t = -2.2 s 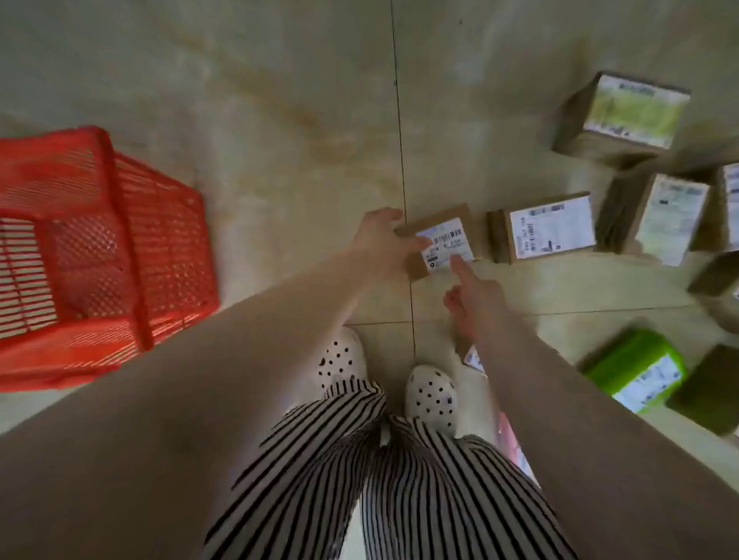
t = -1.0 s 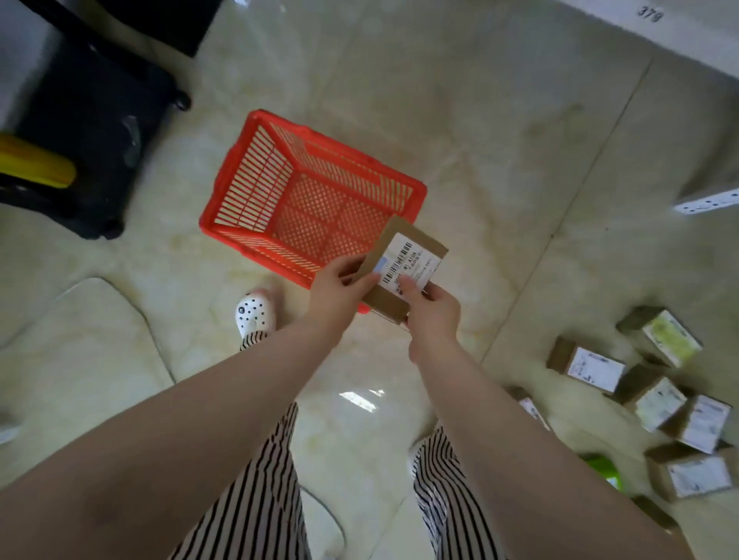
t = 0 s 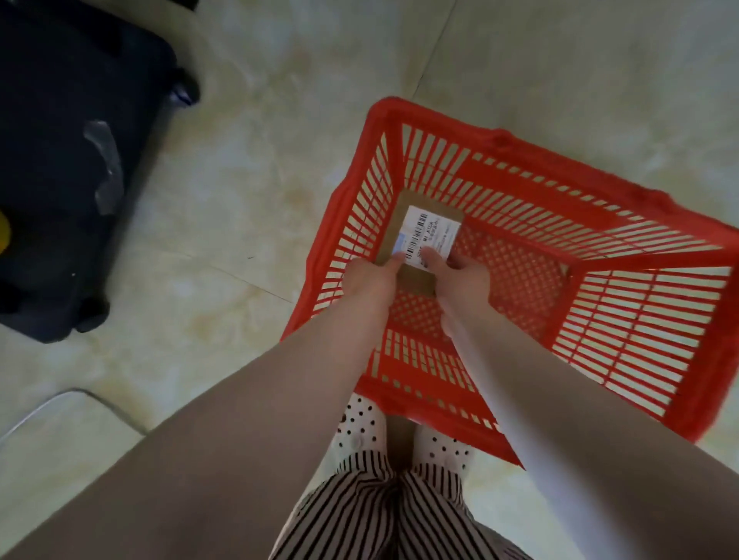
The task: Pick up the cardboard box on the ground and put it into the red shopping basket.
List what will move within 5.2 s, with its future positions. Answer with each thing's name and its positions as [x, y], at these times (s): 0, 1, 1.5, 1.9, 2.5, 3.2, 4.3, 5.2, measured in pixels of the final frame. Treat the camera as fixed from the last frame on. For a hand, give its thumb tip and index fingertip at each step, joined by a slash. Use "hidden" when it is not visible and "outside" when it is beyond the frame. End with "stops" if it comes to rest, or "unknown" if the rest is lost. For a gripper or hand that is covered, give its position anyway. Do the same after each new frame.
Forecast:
cardboard box with white label and red logo: outside outside outside outside outside outside outside [525, 273]
left hand: [404, 251]/[379, 256] [441, 263]/[419, 288] unknown
right hand: [425, 251]/[430, 248] [462, 286]/[456, 301] outside unknown

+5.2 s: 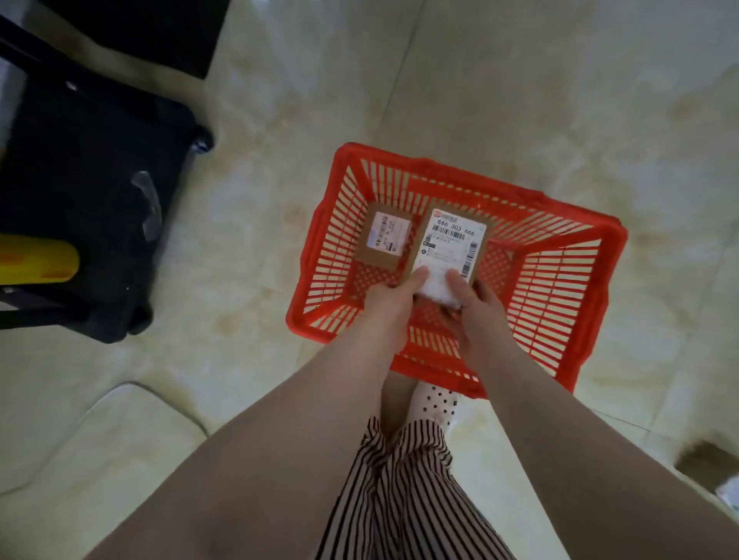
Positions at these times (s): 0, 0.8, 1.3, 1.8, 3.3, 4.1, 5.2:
cardboard box with white label and red logo: [447, 254] [426, 249] stops
cardboard box with yellow label: outside outside outside outside outside outside [578, 341]
left hand: [427, 272]/[416, 276] [412, 263]/[403, 266] [436, 275]/[431, 287] outside outside outside [579, 393]/[523, 362]
right hand: [448, 275]/[453, 266] [425, 263]/[433, 257] [462, 279]/[451, 286] outside outside outside [604, 381]/[588, 360]

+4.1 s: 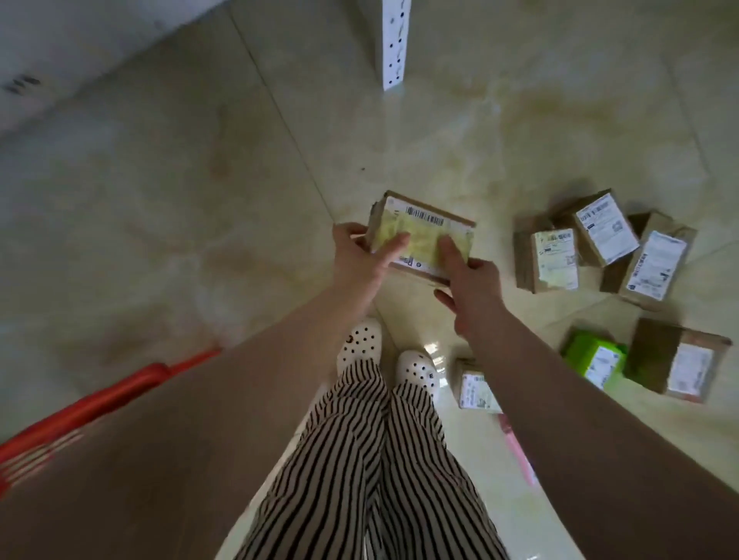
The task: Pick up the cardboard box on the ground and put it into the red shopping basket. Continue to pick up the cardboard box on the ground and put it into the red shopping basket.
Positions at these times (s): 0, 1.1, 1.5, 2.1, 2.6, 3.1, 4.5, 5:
cardboard box with yellow label: [424, 238] outside [91, 498] [174, 408] [166, 415] stops
left hand: [408, 235]/[369, 230] outside [73, 541]/[96, 523] [151, 443]/[160, 437] [146, 448]/[165, 447] outside [517, 443]/[469, 418] [487, 396]/[466, 383]
right hand: [438, 236]/[445, 260] outside [90, 529]/[122, 497] [176, 426]/[195, 405] [171, 432]/[202, 410] outside [564, 457]/[586, 422] [499, 390]/[504, 373]

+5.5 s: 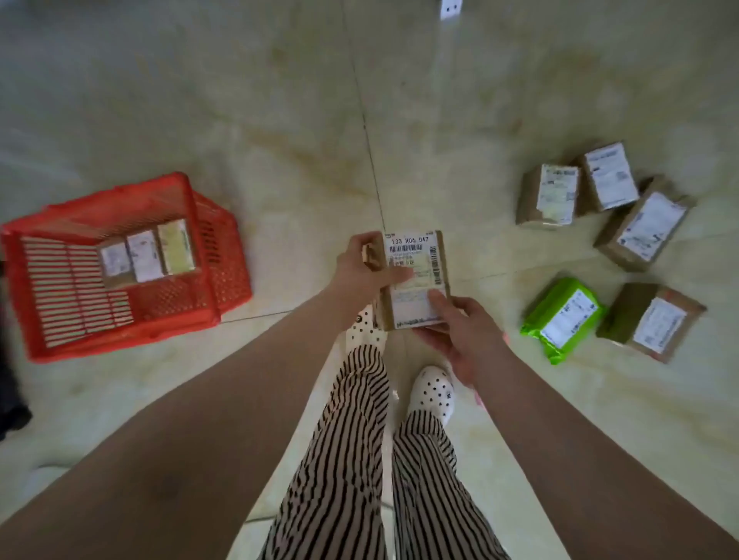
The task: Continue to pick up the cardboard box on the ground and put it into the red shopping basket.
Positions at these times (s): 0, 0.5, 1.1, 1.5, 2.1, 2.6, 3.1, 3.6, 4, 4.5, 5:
cardboard box with white and pale green label: [413, 278] [245, 315] outside outside [86, 259] [93, 260] [85, 262] stops
left hand: [410, 277]/[382, 239] [216, 319]/[205, 267] outside outside [73, 276]/[87, 276] [85, 275]/[95, 273] [79, 275]/[93, 280] outside outside [367, 261]/[369, 252] [599, 127]/[551, 141]
right hand: [428, 294]/[435, 303] [232, 343]/[259, 324] outside outside [76, 266]/[99, 263] [90, 268]/[101, 261] [82, 265]/[110, 260] [18, 274]/[32, 285] [37, 278]/[69, 285] [456, 315]/[451, 317] [672, 184]/[662, 198]

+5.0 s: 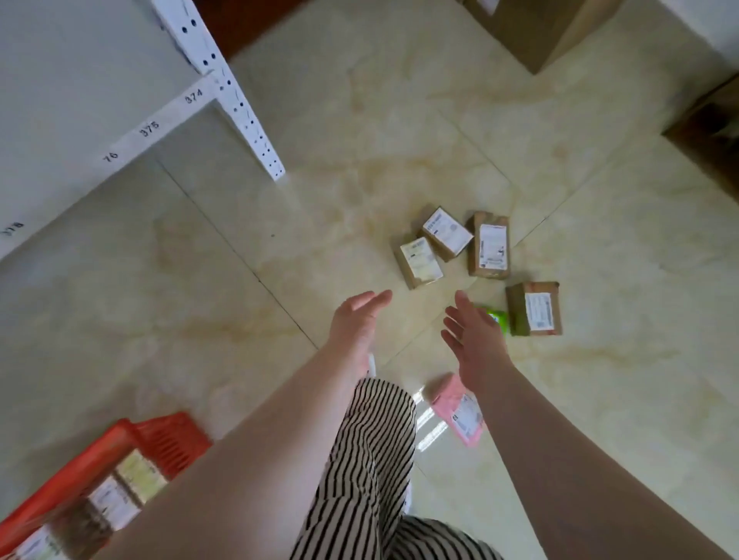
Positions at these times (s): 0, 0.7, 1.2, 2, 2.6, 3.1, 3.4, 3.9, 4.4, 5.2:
cardboard box with stained yellowish label: [419, 261] [419, 261] [396, 264] [269, 374] outside outside [96, 509] [102, 502] [90, 514] [85, 518]
left hand: [393, 292]/[378, 292] [416, 268]/[400, 271] [392, 264]/[373, 272] [255, 400]/[245, 394] outside outside outside/[92, 552] [73, 545]/[94, 539] outside/[94, 554] outside
right hand: [452, 294]/[453, 301] [437, 264]/[443, 264] [400, 277]/[411, 280] [264, 399]/[274, 376] outside outside/[78, 553] [74, 534]/[112, 500] [85, 530]/[117, 495] [77, 537]/[121, 497] outside

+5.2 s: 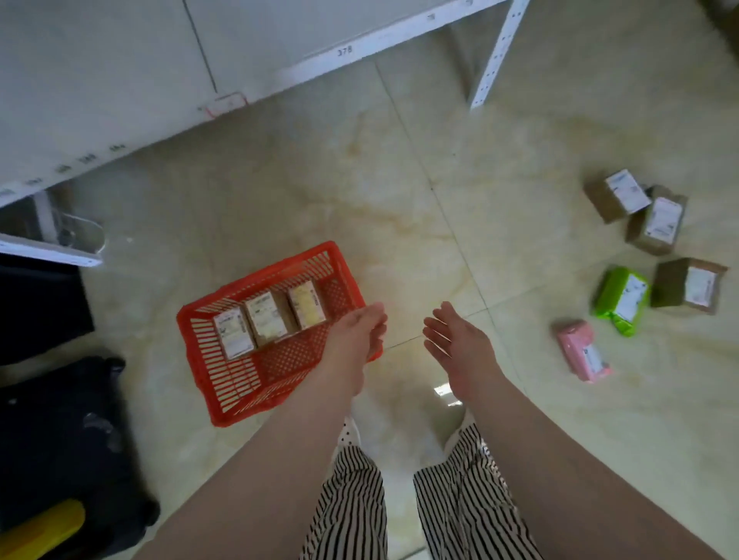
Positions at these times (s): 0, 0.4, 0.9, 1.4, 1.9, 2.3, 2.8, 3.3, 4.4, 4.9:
cardboard box with white QR code label: [620, 194] [620, 194] [620, 194] [620, 194] [620, 194] [606, 203] [610, 165] [598, 154] [303, 302] [308, 300]
left hand: [383, 310]/[385, 314] [610, 244]/[601, 250] outside/[690, 119] outside/[703, 116] [647, 165]/[624, 177] [614, 189]/[606, 198] [630, 146]/[606, 146] [611, 138]/[597, 138] [271, 314]/[276, 322] [277, 316]/[284, 332]
right hand: [441, 305]/[429, 315] [698, 272]/[672, 281] outside outside [674, 168]/[684, 173] [620, 194]/[623, 197] [633, 153]/[632, 160] [625, 141]/[621, 134] [300, 306]/[308, 293] [304, 303]/[310, 286]

